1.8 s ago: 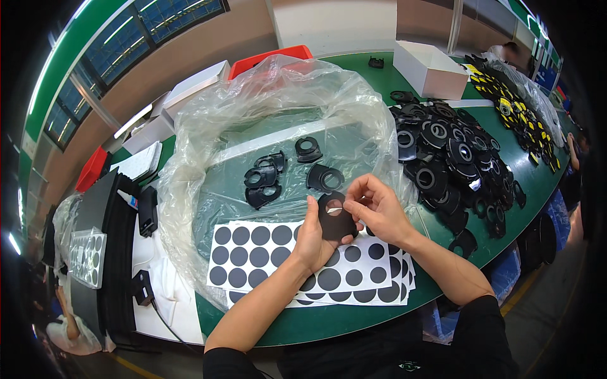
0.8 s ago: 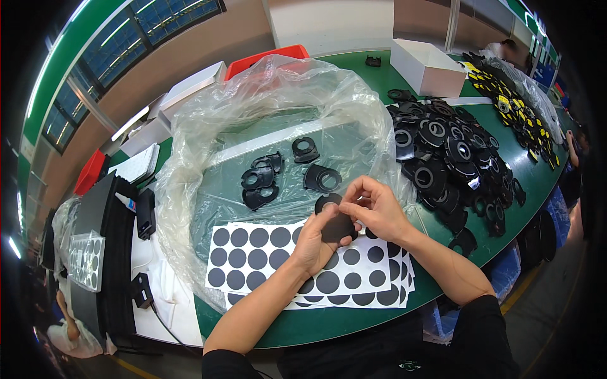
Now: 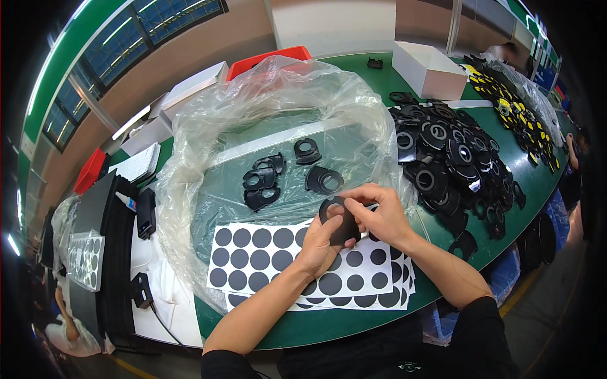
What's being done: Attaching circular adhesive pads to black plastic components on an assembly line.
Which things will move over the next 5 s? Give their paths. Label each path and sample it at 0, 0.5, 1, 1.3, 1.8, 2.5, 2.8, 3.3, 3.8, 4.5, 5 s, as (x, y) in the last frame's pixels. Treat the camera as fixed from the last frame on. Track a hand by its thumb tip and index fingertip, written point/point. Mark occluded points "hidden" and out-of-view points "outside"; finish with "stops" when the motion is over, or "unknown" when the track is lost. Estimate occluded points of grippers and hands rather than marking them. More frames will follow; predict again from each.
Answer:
black plastic component: (339, 221) (343, 221) (373, 166) hidden hidden hidden hidden hidden hidden hidden hidden
black plastic component: (259, 179) (259, 179) (259, 179) (259, 179) (263, 183) (314, 209) (319, 208) (324, 212) (325, 212) (324, 214) (331, 215)
black adhesive ring pad: (335, 211) (342, 214) (377, 158) hidden hidden hidden hidden hidden hidden hidden hidden
black adhesive ring pad: hidden hidden hidden hidden hidden hidden (329, 238) (323, 203) (322, 204) (319, 204) (328, 208)
left hand: (339, 215)/(344, 208) (359, 231)/(355, 214) (344, 215)/(338, 200) (320, 194)/(320, 183) (270, 187)/(257, 189) (289, 191)/(315, 195) (295, 193)/(329, 192) (299, 193)/(330, 199) (299, 194)/(329, 200) (324, 207)/(328, 202) (333, 210)/(339, 202)
right hand: (351, 203)/(347, 194) (339, 212)/(356, 204) (393, 155)/(391, 153) (475, 129)/(484, 116) (330, 265)/(328, 244) (341, 266)/(336, 248) (347, 263)/(337, 241) (334, 200)/(339, 187) (335, 201)/(340, 190) (339, 207)/(337, 194) (343, 198)/(337, 194)

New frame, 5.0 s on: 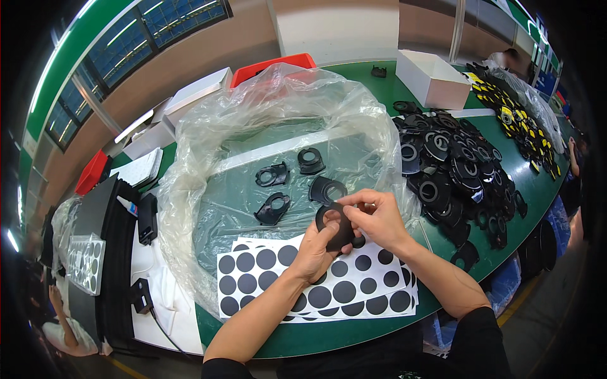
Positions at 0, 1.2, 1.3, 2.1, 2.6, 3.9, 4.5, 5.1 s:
black plastic component: (335, 226) (451, 112) hidden hidden hidden hidden hidden hidden
black plastic component: (272, 208) (272, 208) (280, 202) (315, 221) (316, 217) (329, 227) (326, 227) (342, 231)
black adhesive ring pad: hidden hidden hidden hidden (324, 282) (326, 215) (323, 214) (339, 223)
white sheet of black circular pads: (309, 276) (309, 276) (309, 276) (319, 288) stops
left hand: (337, 221)/(342, 213) (306, 205)/(295, 183) (286, 210)/(273, 192) (291, 206)/(319, 202) (289, 207)/(316, 199) (328, 217)/(336, 215) (327, 220)/(332, 212) (352, 236)/(353, 218)
right hand: (347, 209)/(341, 205) (465, 143)/(461, 139) (448, 147)/(444, 144) (347, 263)/(345, 247) (335, 286)/(337, 279) (341, 211)/(345, 205) (347, 212)/(345, 200) (342, 211)/(351, 211)

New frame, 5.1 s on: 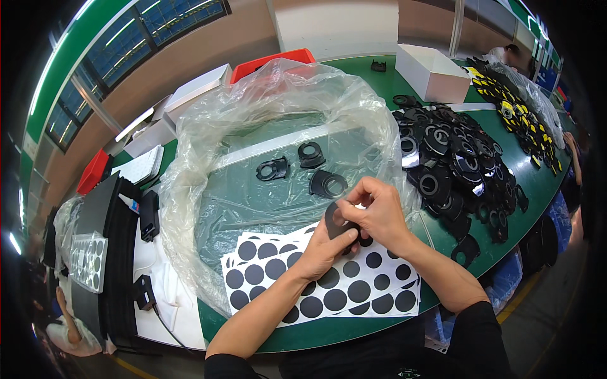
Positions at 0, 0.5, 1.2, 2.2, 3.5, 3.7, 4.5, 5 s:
black plastic component: (272, 170) (272, 170) (272, 170) (329, 226) (334, 228) stops
black adhesive ring pad: hidden hidden hidden hidden (342, 201) (353, 193) (335, 222) (334, 224)
white sheet of black circular pads: (321, 283) (321, 283) (321, 283) (313, 273) (317, 279) stops
left hand: (352, 229)/(354, 211) (353, 236)/(350, 209) (288, 180)/(286, 166) (305, 208)/(334, 214) (304, 209)/(344, 212) (299, 213)/(347, 216) (310, 216)/(345, 217) unknown
right hand: (343, 205)/(351, 205) (350, 211)/(356, 207) (460, 137)/(455, 136) (358, 295)/(357, 283) (355, 203)/(362, 194) (367, 198)/(378, 185) (350, 219)/(359, 203) (347, 220)/(355, 210)

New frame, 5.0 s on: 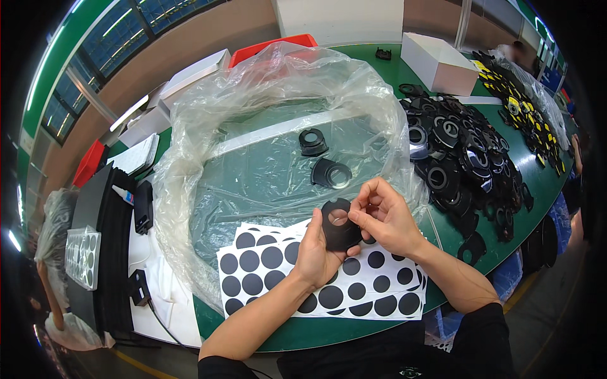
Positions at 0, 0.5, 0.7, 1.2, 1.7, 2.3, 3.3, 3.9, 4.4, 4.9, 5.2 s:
black plastic component: (331, 173) (331, 173) (331, 173) (331, 173) (331, 173) (331, 173) (331, 173) (331, 173) (336, 169) (329, 216) (330, 223)
black adhesive ring pad: (338, 217) (337, 215) (336, 216) (335, 216) (343, 220) (351, 221) hidden hidden hidden hidden hidden
right hand: (352, 214)/(360, 202) (352, 213)/(360, 205) (351, 214)/(359, 206) (357, 218)/(356, 206) (358, 209)/(355, 208) (358, 219)/(369, 207) (494, 113)/(497, 110) (496, 123)/(509, 123) (510, 119)/(511, 108) (339, 301)/(336, 285) (337, 301)/(333, 285)

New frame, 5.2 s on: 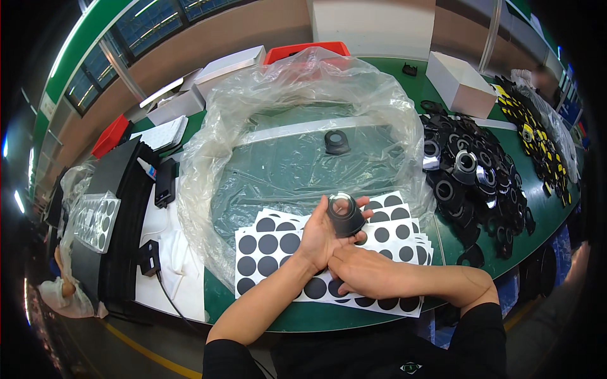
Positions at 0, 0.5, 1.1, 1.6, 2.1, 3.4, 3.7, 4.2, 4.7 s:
black plastic component: (345, 216) (347, 213) (341, 216) (342, 216) (342, 217) (350, 222) (362, 205) hidden hidden
black plastic component: (337, 142) (337, 142) (337, 142) (337, 142) (337, 142) (337, 142) (337, 142) (329, 139) (338, 128)
black adhesive ring pad: hidden hidden (339, 207) (339, 208) (337, 207) (350, 213) (360, 197) hidden hidden
left hand: (322, 194)/(344, 209) (319, 195)/(356, 199) (314, 197)/(351, 205) (317, 196)/(353, 207) (341, 213)/(346, 210) (314, 197)/(362, 211) (327, 199)/(365, 204) (342, 144)/(329, 138) (335, 121)/(339, 126)
right hand: (341, 291)/(340, 275) (348, 321)/(346, 314) (351, 204)/(358, 199) (351, 205)/(358, 199) (350, 209)/(357, 203) (354, 212)/(367, 204) (376, 188)/(373, 181) (424, 143)/(422, 137) (351, 268)/(348, 251)

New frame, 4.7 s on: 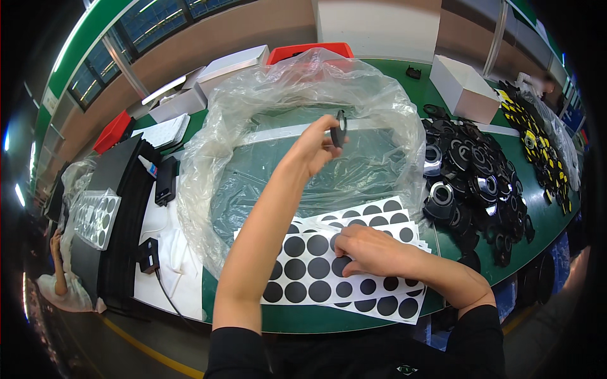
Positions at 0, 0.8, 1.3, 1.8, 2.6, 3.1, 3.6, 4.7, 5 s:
black plastic component: (339, 130) (327, 210) (331, 208) (335, 216) (332, 214) (329, 212) (330, 212) (330, 212) (335, 214)
black adhesive ring pad: hidden (337, 190) (343, 178) (384, 149) (339, 177) (330, 203) (330, 205) (327, 203) (333, 208)
left hand: (336, 123)/(339, 128) (301, 193)/(336, 193) (301, 190)/(340, 196) (303, 203)/(350, 205) (334, 207)/(347, 201) (305, 195)/(342, 200) (305, 196)/(341, 202) (330, 209)/(336, 203) (338, 213)/(345, 205)
right hand: (347, 272)/(345, 254) (349, 243)/(349, 236) (353, 181)/(349, 185) (393, 181)/(391, 160) (343, 234)/(348, 190) (344, 203)/(342, 204) (343, 205)/(340, 208) (344, 206)/(345, 189) (348, 201)/(343, 199)

